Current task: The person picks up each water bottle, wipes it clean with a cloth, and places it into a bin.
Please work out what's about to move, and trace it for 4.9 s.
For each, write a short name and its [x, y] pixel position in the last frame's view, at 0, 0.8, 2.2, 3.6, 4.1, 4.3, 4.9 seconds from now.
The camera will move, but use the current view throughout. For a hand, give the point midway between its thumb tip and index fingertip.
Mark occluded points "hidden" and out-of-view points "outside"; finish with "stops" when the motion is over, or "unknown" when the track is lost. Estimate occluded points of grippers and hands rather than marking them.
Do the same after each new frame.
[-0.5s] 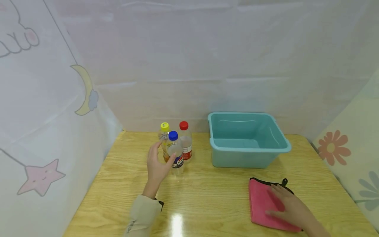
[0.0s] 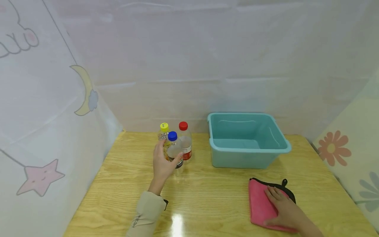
clear bottle with blue cap: [175, 153] [176, 156] [191, 168] [212, 185] stops
pink cloth with black trim: [272, 205] [271, 200] [264, 188] [243, 176] [237, 175] [236, 176] [233, 181]
left hand: [178, 146] [179, 147] [194, 161] [219, 179] stops
right hand: [269, 207] [268, 201] [269, 188] [246, 181] [240, 179] [239, 179] [236, 181]

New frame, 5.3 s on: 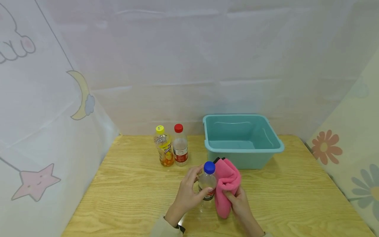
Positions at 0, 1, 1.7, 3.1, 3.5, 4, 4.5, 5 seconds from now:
pink cloth with black trim: [226, 184] [223, 191] [225, 191] [232, 176] [229, 177] [226, 180] [224, 183] [223, 188]
right hand: [228, 185] [223, 190] [226, 192] [236, 181] [232, 182] [229, 181] [226, 184] [223, 189]

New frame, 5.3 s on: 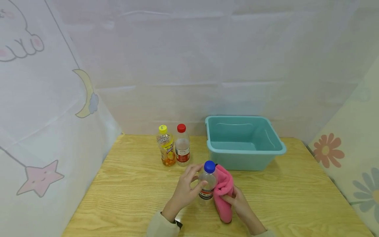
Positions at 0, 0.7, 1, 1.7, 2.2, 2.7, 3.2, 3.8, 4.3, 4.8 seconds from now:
pink cloth with black trim: [223, 190] [230, 184] [232, 181] [237, 176] [236, 167] [231, 171] [227, 174] [225, 182] [223, 188] [224, 188]
right hand: [223, 190] [233, 187] [237, 185] [241, 181] [240, 174] unknown

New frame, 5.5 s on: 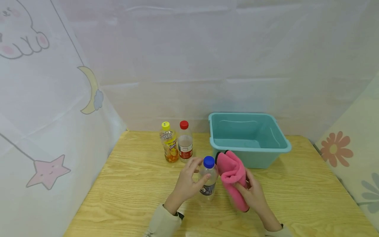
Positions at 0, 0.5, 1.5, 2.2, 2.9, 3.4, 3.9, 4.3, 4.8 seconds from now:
pink cloth with black trim: [232, 177] [231, 173] [223, 175] [221, 184] [218, 190] [219, 194] [225, 190] [228, 181] [228, 173]
right hand: [239, 174] [238, 171] [227, 177] [223, 184] [221, 188] [220, 190] [227, 185] [233, 179] [236, 173]

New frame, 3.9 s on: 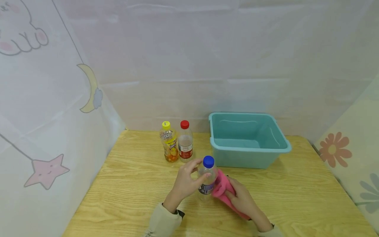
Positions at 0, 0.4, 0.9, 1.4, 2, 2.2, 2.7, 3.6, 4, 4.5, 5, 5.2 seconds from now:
pink cloth with black trim: [225, 190] [229, 181] [229, 174] [229, 171] [226, 172] [226, 174] [226, 179] [225, 188] [224, 191] [228, 185] [231, 179] [232, 177]
right hand: [228, 185] [234, 179] [237, 173] [235, 170] [232, 172] [232, 173] [230, 176] [227, 182] [226, 185] [231, 182] [238, 176] [239, 175]

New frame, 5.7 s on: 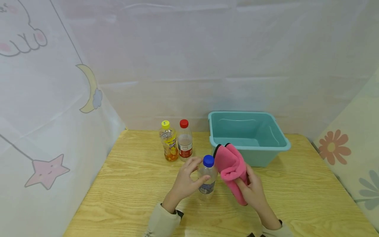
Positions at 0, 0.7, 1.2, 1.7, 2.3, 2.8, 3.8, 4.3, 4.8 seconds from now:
pink cloth with black trim: [231, 170] [225, 168] [224, 174] [223, 181] [222, 186] [225, 182] [230, 171] [226, 166] [224, 166]
right hand: [240, 170] [232, 169] [230, 174] [227, 178] [224, 182] [230, 180] [237, 172] [234, 167] [231, 166]

